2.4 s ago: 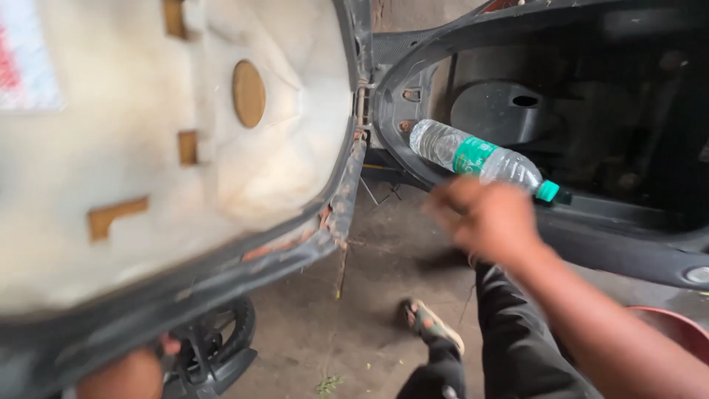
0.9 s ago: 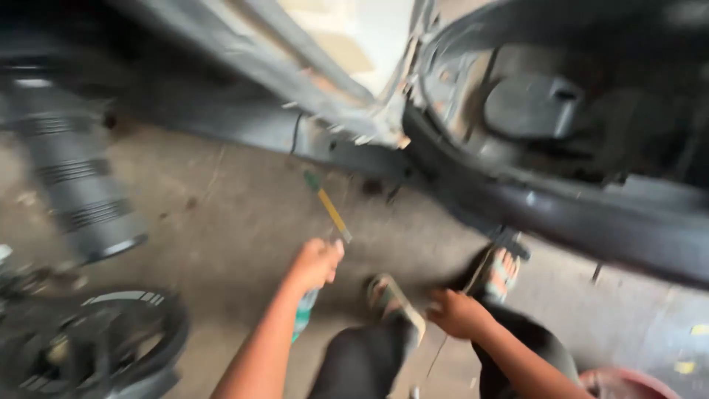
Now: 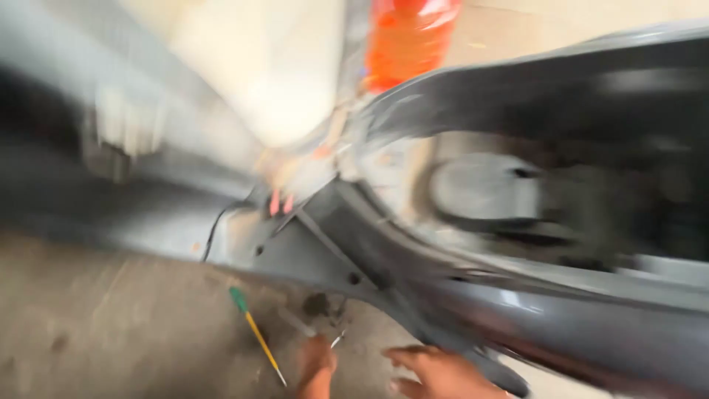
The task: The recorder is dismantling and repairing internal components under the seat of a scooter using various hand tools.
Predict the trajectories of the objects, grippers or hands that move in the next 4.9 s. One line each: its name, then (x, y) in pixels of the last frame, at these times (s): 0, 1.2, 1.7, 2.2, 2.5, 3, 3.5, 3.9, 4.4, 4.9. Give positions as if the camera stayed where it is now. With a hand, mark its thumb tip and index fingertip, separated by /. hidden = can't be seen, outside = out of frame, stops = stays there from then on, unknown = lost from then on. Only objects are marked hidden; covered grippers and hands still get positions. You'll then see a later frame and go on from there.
metal T-handle socket wrench: (330, 341) hidden hidden hidden hidden hidden hidden hidden outside hidden

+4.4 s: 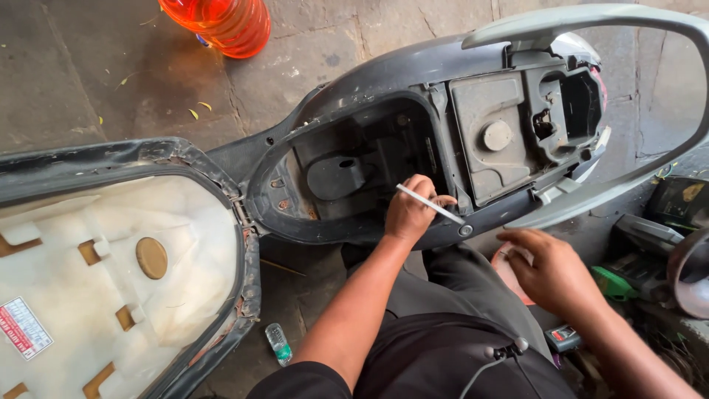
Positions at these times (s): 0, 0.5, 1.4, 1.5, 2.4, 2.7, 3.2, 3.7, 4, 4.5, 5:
metal T-handle socket wrench: (429, 204) (440, 213) (451, 179) (480, 202) (465, 217) hidden hidden hidden (447, 197) (452, 177) (436, 193)
left hand: (448, 198)/(433, 194) (448, 201)/(448, 186) (461, 205)/(460, 197) (467, 211)/(466, 202) (465, 216)/(461, 210) (453, 210)/(450, 198) (449, 205)/(443, 194) (455, 204)/(447, 195) (445, 200)/(447, 179) (445, 187)/(443, 178) (453, 189)/(449, 176)
right hand: (513, 253)/(501, 234) (487, 259)/(485, 246) (469, 218)/(469, 200) (471, 235)/(470, 228) (455, 222)/(474, 218) (452, 237)/(438, 222) (411, 230)/(419, 211) (415, 228)/(423, 205) (475, 226)/(486, 206) (511, 184)/(503, 171) (485, 186)/(497, 160)

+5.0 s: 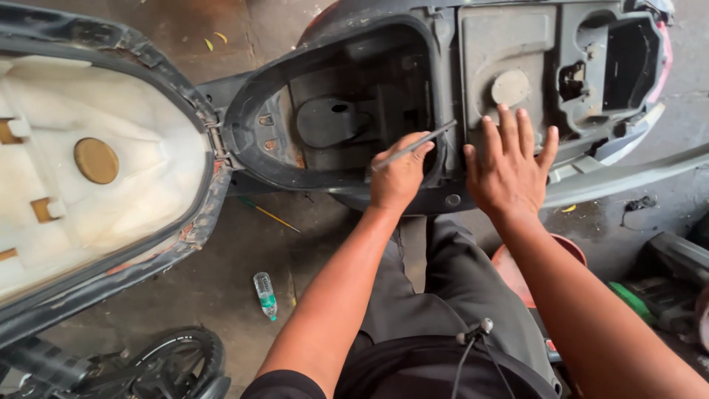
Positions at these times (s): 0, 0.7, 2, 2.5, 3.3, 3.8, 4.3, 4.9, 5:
metal T-handle socket wrench: (412, 146) (421, 143) (408, 151) (428, 167) (475, 92) (438, 43) stops
left hand: (432, 144)/(430, 128) (437, 137)/(433, 125) (417, 143)/(413, 133) (399, 162)/(405, 143) (406, 147)/(406, 146) (411, 151)/(411, 149) (408, 153)/(410, 150) (408, 148)/(412, 147) (406, 145)/(409, 144)
right hand: (472, 147)/(492, 119) (470, 147)/(492, 117) (406, 172)/(413, 131) (409, 166)/(411, 156) (444, 90)/(441, 81) (410, 60)/(414, 52) stops

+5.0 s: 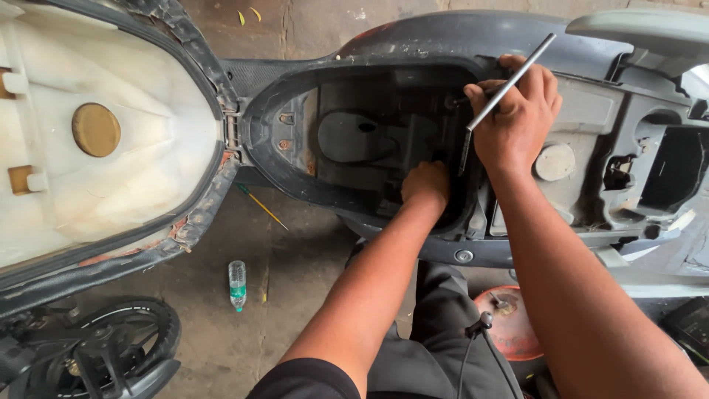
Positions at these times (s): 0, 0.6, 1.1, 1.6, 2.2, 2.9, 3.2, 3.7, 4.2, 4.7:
metal T-handle socket wrench: (508, 84) (507, 85) (505, 82) (496, 84) (488, 94) (494, 97) (498, 95) (500, 101) stops
left hand: (435, 176)/(437, 174) (437, 180)/(440, 179) (436, 182)/(437, 179) (430, 190)/(429, 186) (425, 197)/(421, 195) (430, 195)/(426, 196) (431, 198)/(426, 195) (431, 198)/(430, 195) stops

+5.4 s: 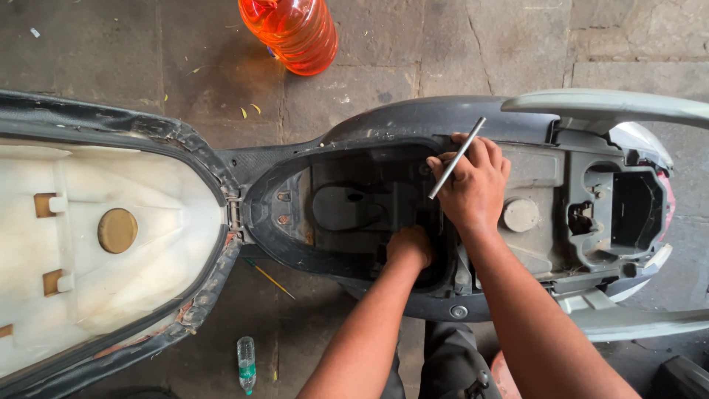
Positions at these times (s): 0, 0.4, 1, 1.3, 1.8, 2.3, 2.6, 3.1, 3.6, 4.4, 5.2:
metal T-handle socket wrench: (456, 158) (457, 158) (457, 158) (456, 158) (460, 157) (438, 189) (462, 178) (436, 139) (451, 161) (433, 146) hidden
left hand: (422, 249)/(419, 241) (419, 247)/(417, 239) (420, 241)/(417, 240) (423, 238)/(418, 235) (377, 185)/(369, 183) (428, 175)/(450, 172) (444, 181)/(440, 171) (448, 156)/(446, 141) (438, 159)/(431, 150) (431, 162)/(431, 141) (426, 107)/(421, 100)
right hand: (429, 164)/(441, 161) (428, 164)/(439, 163) (428, 164)/(439, 163) (429, 162)/(441, 161) (427, 165)/(439, 164) (443, 171)/(448, 156) (441, 170)/(449, 155) (433, 171)/(438, 147) (432, 162)/(453, 129) (461, 132)/(463, 117) unknown

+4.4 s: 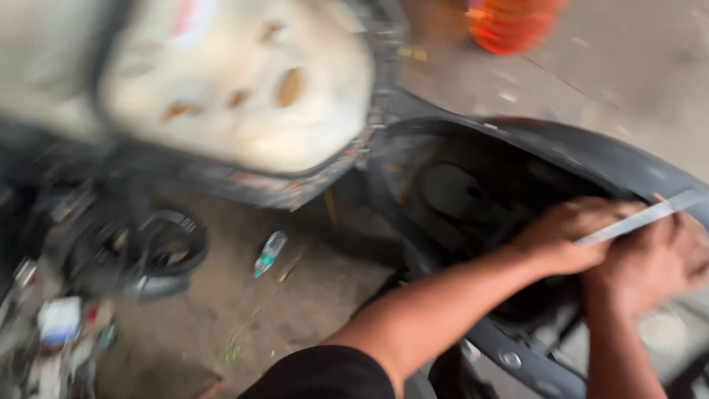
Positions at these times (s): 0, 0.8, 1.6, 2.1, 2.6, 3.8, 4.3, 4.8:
metal T-handle socket wrench: (637, 221) hidden (604, 179) (637, 187) (608, 179) (610, 190) (610, 187) (605, 188)
left hand: (618, 233)/(640, 215) (640, 178)/(638, 167) (601, 189)/(629, 157) (617, 200)/(641, 169) (615, 191)/(624, 173) (608, 202)/(613, 188) (611, 198)/(603, 189) (604, 199)/(595, 189)

